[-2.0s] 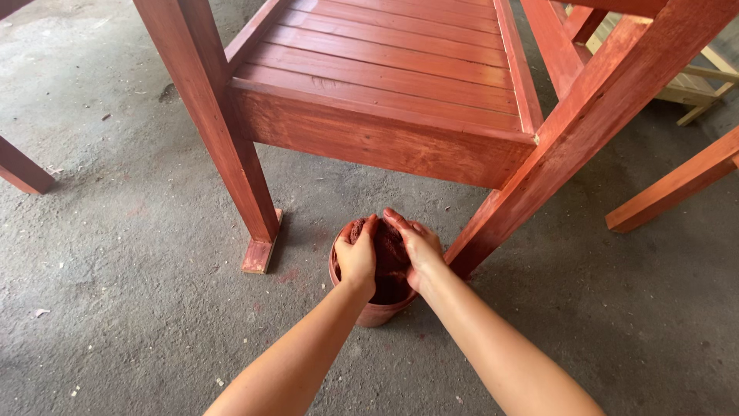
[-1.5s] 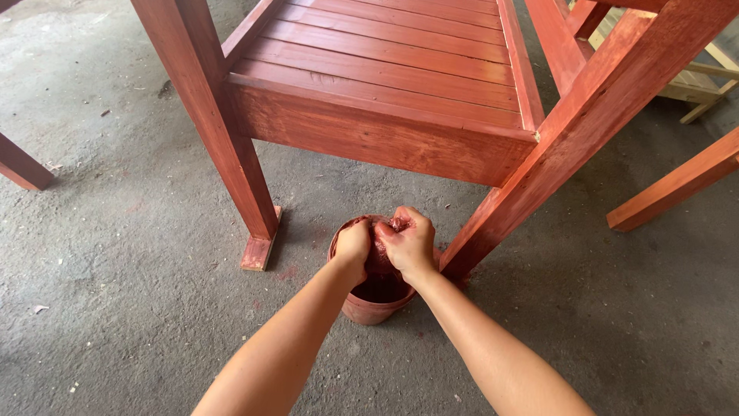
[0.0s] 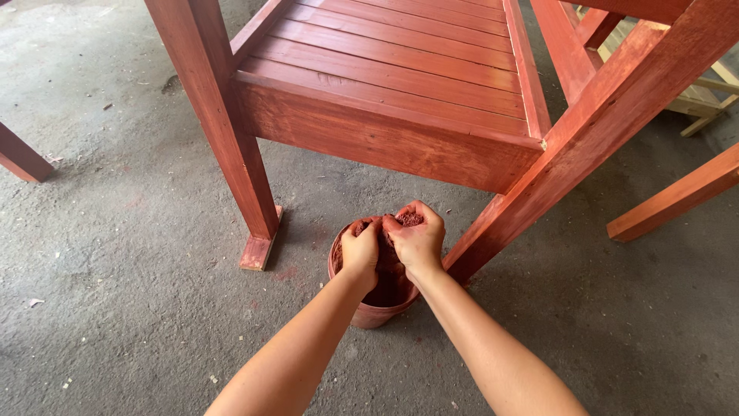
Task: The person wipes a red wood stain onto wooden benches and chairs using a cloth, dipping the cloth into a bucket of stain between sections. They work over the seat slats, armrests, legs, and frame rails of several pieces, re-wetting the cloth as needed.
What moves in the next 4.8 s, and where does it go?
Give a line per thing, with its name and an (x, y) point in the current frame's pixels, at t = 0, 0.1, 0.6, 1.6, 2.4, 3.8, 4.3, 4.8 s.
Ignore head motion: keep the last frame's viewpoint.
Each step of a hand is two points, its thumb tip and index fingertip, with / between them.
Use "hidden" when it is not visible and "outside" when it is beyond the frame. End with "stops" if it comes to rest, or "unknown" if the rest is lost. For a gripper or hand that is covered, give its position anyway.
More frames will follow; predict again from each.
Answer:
red-stained cloth: (389, 240) (388, 241) (381, 245) (386, 241) (392, 235) (398, 256) (413, 237) (427, 238)
left hand: (376, 219)/(379, 218) (375, 216)/(382, 222) (388, 220)/(406, 233) (368, 201)/(387, 223) (393, 206)/(412, 225) (399, 230)/(414, 241) (389, 236)/(404, 212) (389, 240)/(405, 215)
right hand: (382, 218)/(396, 217) (383, 220)/(397, 221) (382, 233)/(394, 229) (391, 216)/(402, 213) (391, 224)/(406, 228) (415, 220)/(424, 216) (445, 222)/(453, 221) (475, 213)/(471, 217)

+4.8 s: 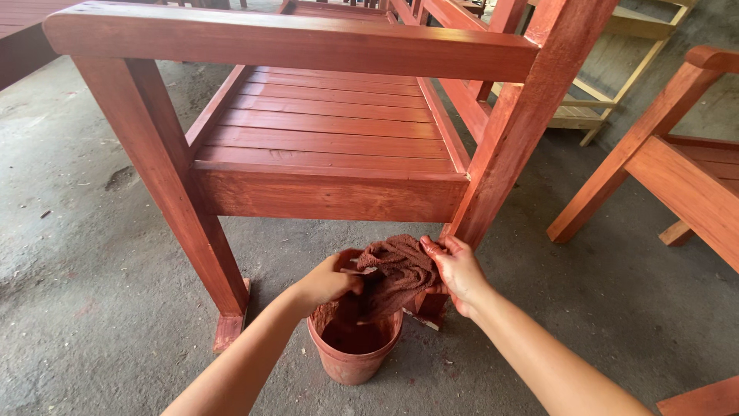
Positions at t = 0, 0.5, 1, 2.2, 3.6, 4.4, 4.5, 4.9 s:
red-stained cloth: (390, 273) (536, 253) (601, 257) (576, 276) (622, 298) (583, 255) (573, 243) (571, 255)
left hand: (358, 283)/(367, 257) (525, 285)/(528, 264) (578, 228)/(574, 235) (567, 219)/(555, 219) (567, 220)/(547, 224) (608, 290)/(566, 220) (594, 272)/(554, 215) (565, 215)/(535, 185)
right hand: (426, 241)/(424, 245) (580, 234)/(566, 233) (643, 244)/(642, 254) (647, 267)/(656, 257) (736, 278)/(706, 269) (592, 234)/(585, 245) (598, 231)/(583, 233) (590, 254)/(572, 237)

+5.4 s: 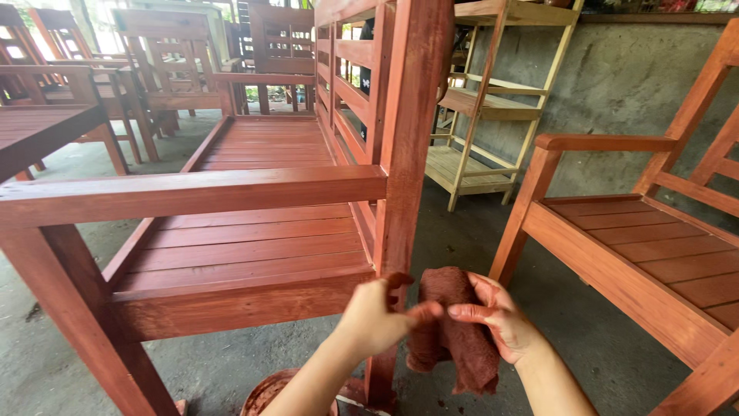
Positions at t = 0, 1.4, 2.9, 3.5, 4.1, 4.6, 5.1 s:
red-stained cloth: (454, 327) (358, 179) (439, 128) outside (404, 222) outside (424, 49)
left hand: (433, 314)/(404, 286) (121, 306)/(110, 290) (253, 266)/(255, 256) (345, 174)/(350, 158) (327, 163)/(327, 149) (332, 109)/(335, 97) (318, 163)/(325, 150)
right hand: (456, 311)/(444, 277) (340, 192)/(366, 185) (414, 130)/(458, 93) outside (408, 238)/(419, 191) outside (413, 70)/(447, 21)

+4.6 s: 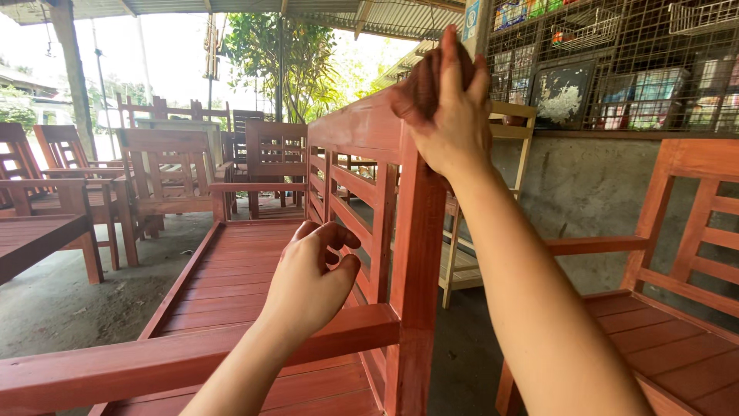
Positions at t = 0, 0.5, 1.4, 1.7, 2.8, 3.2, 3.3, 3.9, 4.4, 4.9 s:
red-stained cloth: (425, 87) (428, 207) outside outside outside outside outside outside outside outside
left hand: (349, 261)/(349, 247) (335, 312)/(341, 298) outside outside outside outside outside outside outside outside
right hand: (406, 97)/(456, 32) (418, 220)/(447, 191) outside/(417, 408) outside outside outside outside outside outside outside

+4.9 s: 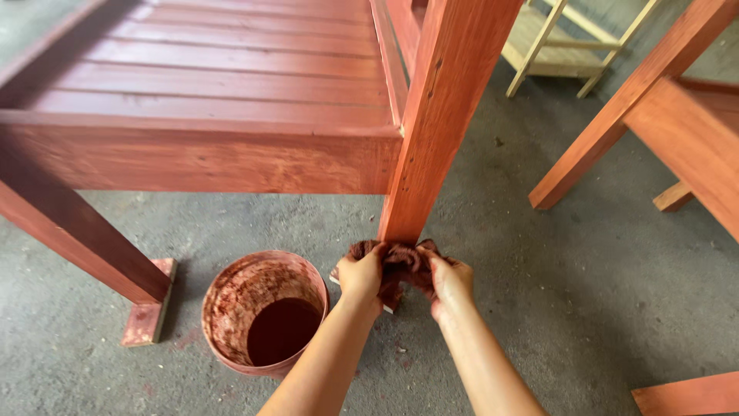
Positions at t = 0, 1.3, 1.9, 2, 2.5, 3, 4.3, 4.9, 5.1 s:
red-stained cloth: (396, 266) (408, 191) (313, 147) (260, 145) (45, 140) (72, 178) (399, 200) (296, 196) (237, 194)
plastic stain bucket: (266, 313) (266, 313) (266, 313) (266, 313) (266, 313) (266, 313) (280, 327) (248, 348) (248, 348)
left hand: (382, 244)/(382, 246) (292, 204)/(296, 188) (154, 224)/(165, 209) (121, 226)/(132, 211) outside outside (253, 296)/(264, 271) (257, 316)/(264, 291) (177, 262)/(188, 252)
right hand: (422, 248)/(421, 254) (411, 176)/(454, 157) (291, 174)/(326, 145) (240, 179)/(271, 147) (58, 184)/(59, 128) (84, 172)/(89, 147) (388, 216)/(425, 200) (287, 205)/(320, 187) (224, 205)/(259, 185)

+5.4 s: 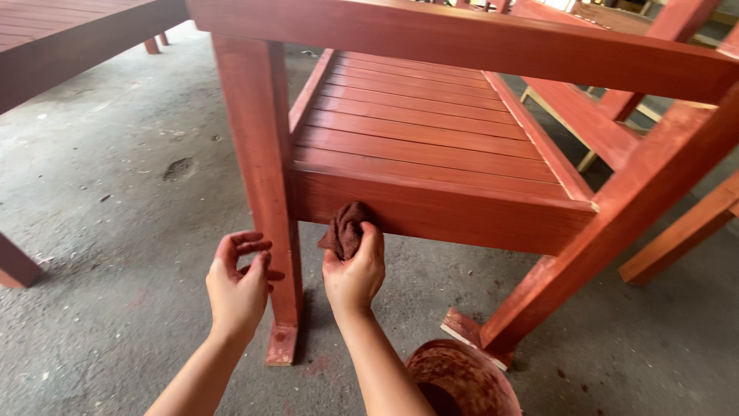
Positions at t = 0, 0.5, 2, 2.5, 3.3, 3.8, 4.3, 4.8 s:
red-stained cloth: (346, 229) (331, 227) (375, 214) (555, 255) (480, 210) (304, 174) (327, 206) (301, 238)
left hand: (262, 255)/(259, 239) (219, 231)/(196, 213) (286, 240)/(277, 217) (383, 264)/(383, 247) (326, 258)/(326, 243) (222, 244)/(201, 223) (231, 237)/(213, 216) (234, 234)/(219, 214)
right hand: (332, 248)/(362, 225) (339, 222)/(341, 189) (398, 210)/(404, 187) (569, 251)/(595, 239) (451, 214)/(481, 180) (292, 183)/(312, 150) (336, 203)/(347, 171) (312, 249)/(315, 212)

